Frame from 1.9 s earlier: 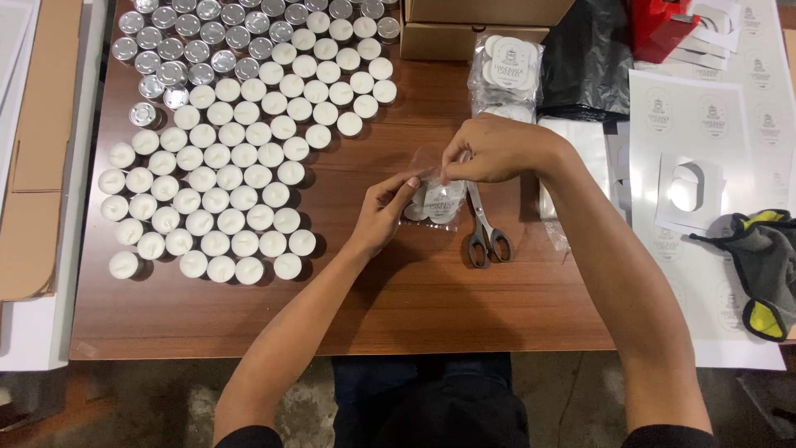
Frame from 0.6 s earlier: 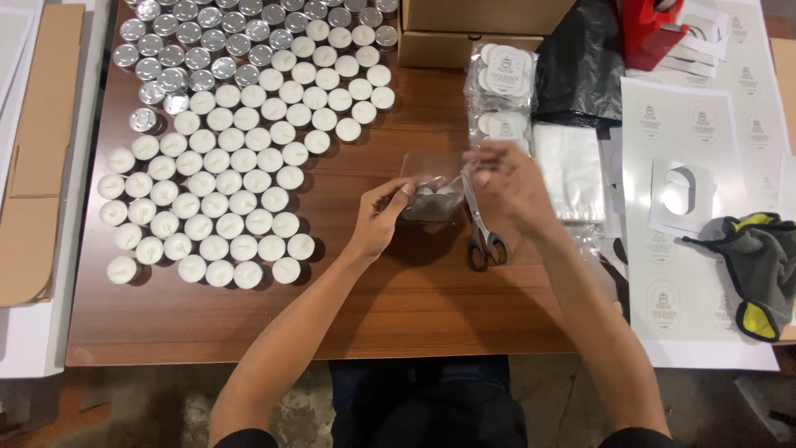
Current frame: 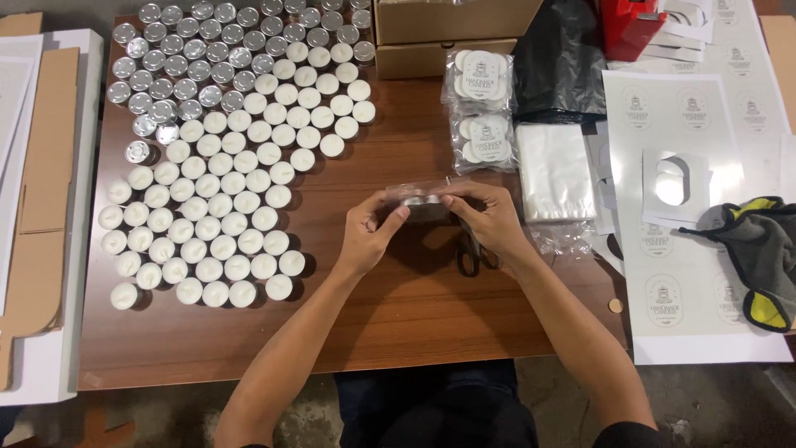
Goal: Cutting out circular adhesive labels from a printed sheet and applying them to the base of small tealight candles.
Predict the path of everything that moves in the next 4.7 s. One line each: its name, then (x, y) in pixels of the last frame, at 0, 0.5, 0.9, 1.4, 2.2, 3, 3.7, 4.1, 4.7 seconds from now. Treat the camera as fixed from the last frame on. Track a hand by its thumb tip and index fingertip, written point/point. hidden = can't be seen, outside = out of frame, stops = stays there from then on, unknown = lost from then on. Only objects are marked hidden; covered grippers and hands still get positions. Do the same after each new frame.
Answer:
left hand: (407, 209)/(413, 195) (411, 209)/(411, 196) (404, 208)/(406, 202) (402, 205)/(404, 209) (395, 206)/(397, 219) (407, 211)/(407, 193) (418, 216)/(413, 203) (417, 212)/(411, 201) (425, 214)/(419, 206)
right hand: (443, 195)/(435, 193) (443, 199)/(436, 200) (449, 193)/(441, 201) (450, 192)/(448, 194) (434, 217)/(444, 203) (436, 218)/(442, 199) (440, 208)/(442, 188) stops

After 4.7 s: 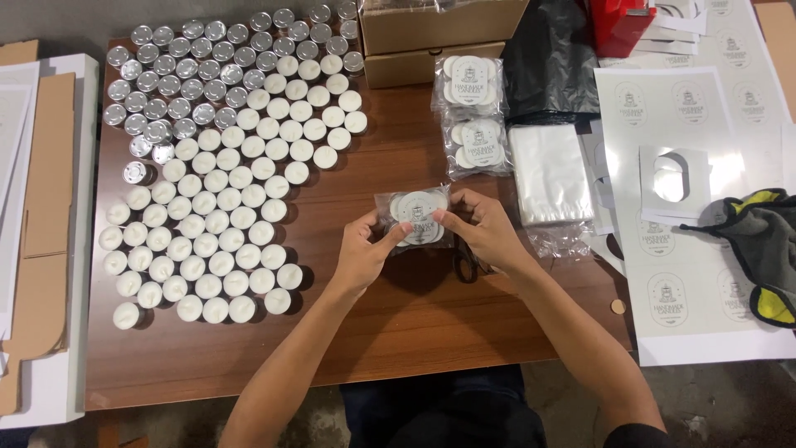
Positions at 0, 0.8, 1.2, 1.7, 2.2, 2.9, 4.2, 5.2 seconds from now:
clear bag of tealights with label: (417, 218) (403, 203) (411, 206) (422, 207) (418, 209) (417, 207) (412, 205) (439, 222)
left hand: (419, 224)/(413, 215) (398, 216)/(388, 209) (397, 219)/(399, 203) (394, 213)/(412, 204) (394, 212)/(410, 204) (401, 210)/(408, 201) (381, 209)/(401, 199) (422, 225)/(431, 221)
right hand: (435, 213)/(438, 211) (454, 195)/(460, 182) (522, 143)/(515, 141) (669, 5)/(658, 15) (641, 3)/(645, 2) outside/(653, 3) (638, 19)/(637, 30) (585, 95)/(578, 94)

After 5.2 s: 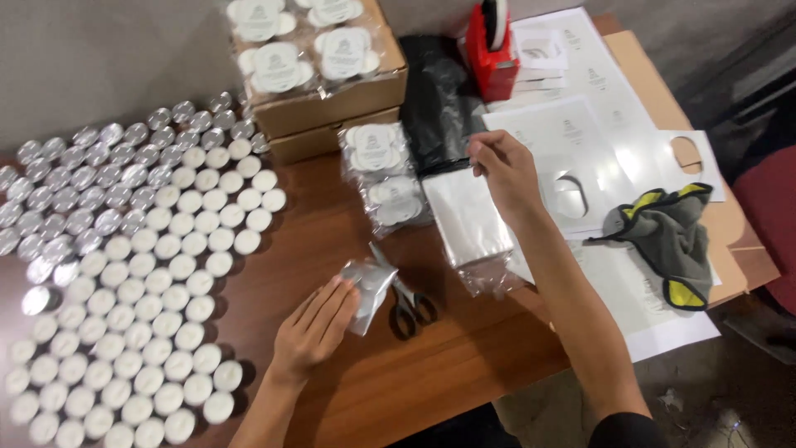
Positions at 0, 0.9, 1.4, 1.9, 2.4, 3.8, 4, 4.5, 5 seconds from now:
clear bag of tealights with label: (366, 292) (384, 332) (382, 336) (381, 337) (382, 340) (411, 222) (400, 207) (391, 200) (396, 199)
left hand: (351, 298)/(357, 294) (372, 356)/(384, 338) (371, 360)/(385, 339) (371, 364)/(385, 343) (371, 370)/(376, 348) (337, 299)/(344, 282) (336, 299)/(347, 287) stops
right hand: (475, 146)/(469, 146) (390, 323)/(388, 322) (377, 326)/(377, 325) (373, 327)/(373, 321) (388, 316)/(382, 304) (426, 220)/(441, 197) (414, 208)/(432, 194) (404, 203)/(421, 192) (403, 222)/(399, 210)

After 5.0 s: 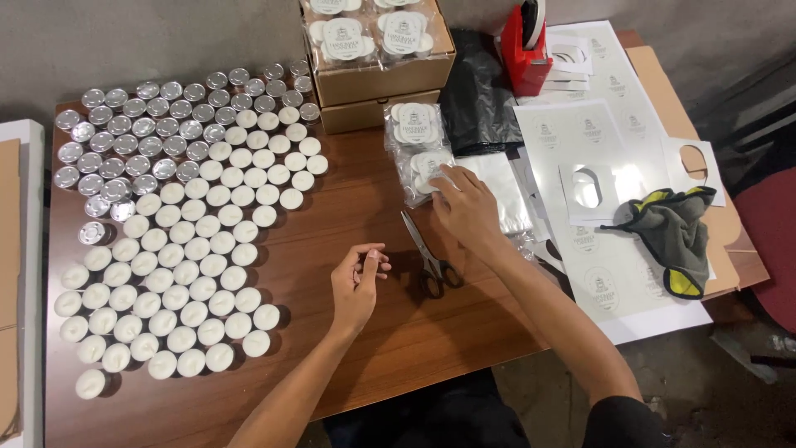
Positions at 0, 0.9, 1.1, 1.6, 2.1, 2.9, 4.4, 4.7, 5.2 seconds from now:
black-handled scissors: (430, 261) (430, 261) (430, 261) (429, 260) (463, 279) (440, 261) (440, 263) (440, 263) hidden
printed label sheet: (599, 225) (599, 225) (599, 225) (599, 225) (599, 225) (599, 225) (606, 195) (611, 187) (465, 142)
left hand: (373, 253)/(385, 248) (371, 252)/(383, 248) (369, 251)/(381, 247) (367, 251)/(380, 247) (367, 254)/(380, 250) (371, 254)/(382, 251) (362, 254)/(372, 249) (362, 254)/(374, 249) (388, 275)/(402, 253)
right hand: (434, 194)/(431, 183) (431, 198)/(428, 184) (432, 203)/(432, 181) (434, 282)/(444, 272) (470, 297)/(472, 277) (446, 277)/(446, 266) (642, 316)/(641, 311) (636, 315)/(621, 294) (479, 330)/(465, 312)

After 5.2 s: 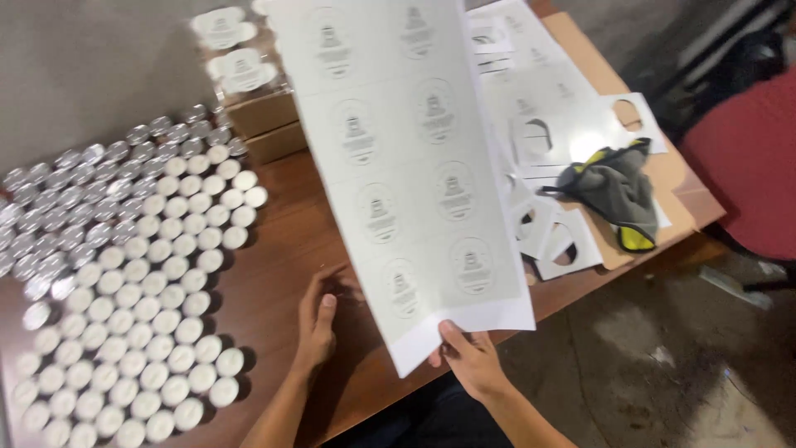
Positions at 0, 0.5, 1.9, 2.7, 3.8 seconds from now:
black-handled scissors: hidden hidden (475, 358) (406, 354) (410, 341)
printed label sheet: (392, 143) (288, 152) (266, 163) (293, 167) (308, 176)
left hand: (332, 294)/(347, 267) (309, 280)/(314, 256) (303, 275)/(307, 261) (323, 286)/(321, 266) (331, 291)/(330, 270)
right hand: (444, 326)/(429, 310) (369, 311)/(367, 317) (484, 399)/(487, 377) (404, 383)/(419, 370) (406, 366)/(431, 359)

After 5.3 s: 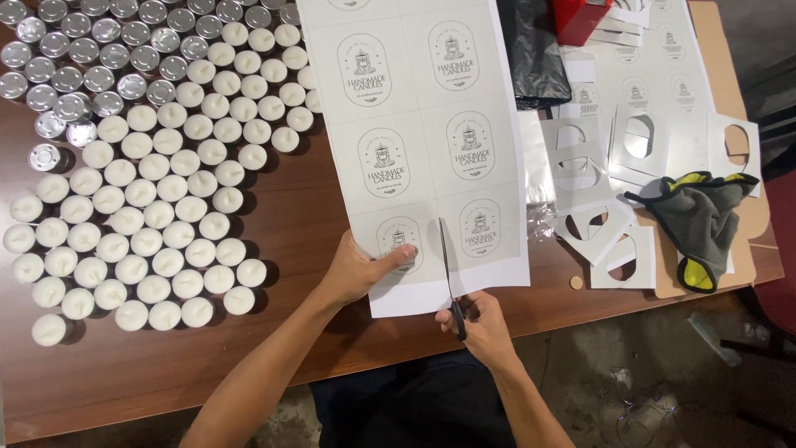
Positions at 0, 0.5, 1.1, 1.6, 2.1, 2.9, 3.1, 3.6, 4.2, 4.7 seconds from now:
black-handled scissors: (453, 296) (453, 295) (515, 418) (471, 306) (460, 278) (459, 267) (461, 263) (458, 262) (458, 256) (458, 251)
printed label sheet: (417, 118) (418, 119) (403, 106) (413, 106) (441, 125) (437, 123) (439, 126) (440, 127) (442, 129) (446, 132)
left hand: (414, 251)/(412, 228) (416, 252)/(411, 222) (404, 235)/(402, 208) (404, 238)/(408, 216) (422, 255)/(422, 236) (423, 256)/(424, 230) (424, 259)/(425, 232) (426, 258)/(426, 234) (426, 259)/(428, 237) (427, 263)/(426, 241)
right hand: (434, 309)/(439, 320) (427, 309)/(447, 320) outside/(528, 434) (464, 322)/(470, 334) (446, 297)/(459, 308) (441, 280)/(449, 291) (444, 272)/(447, 282) (445, 278)/(455, 290) (441, 272)/(455, 284) (443, 263)/(455, 275)

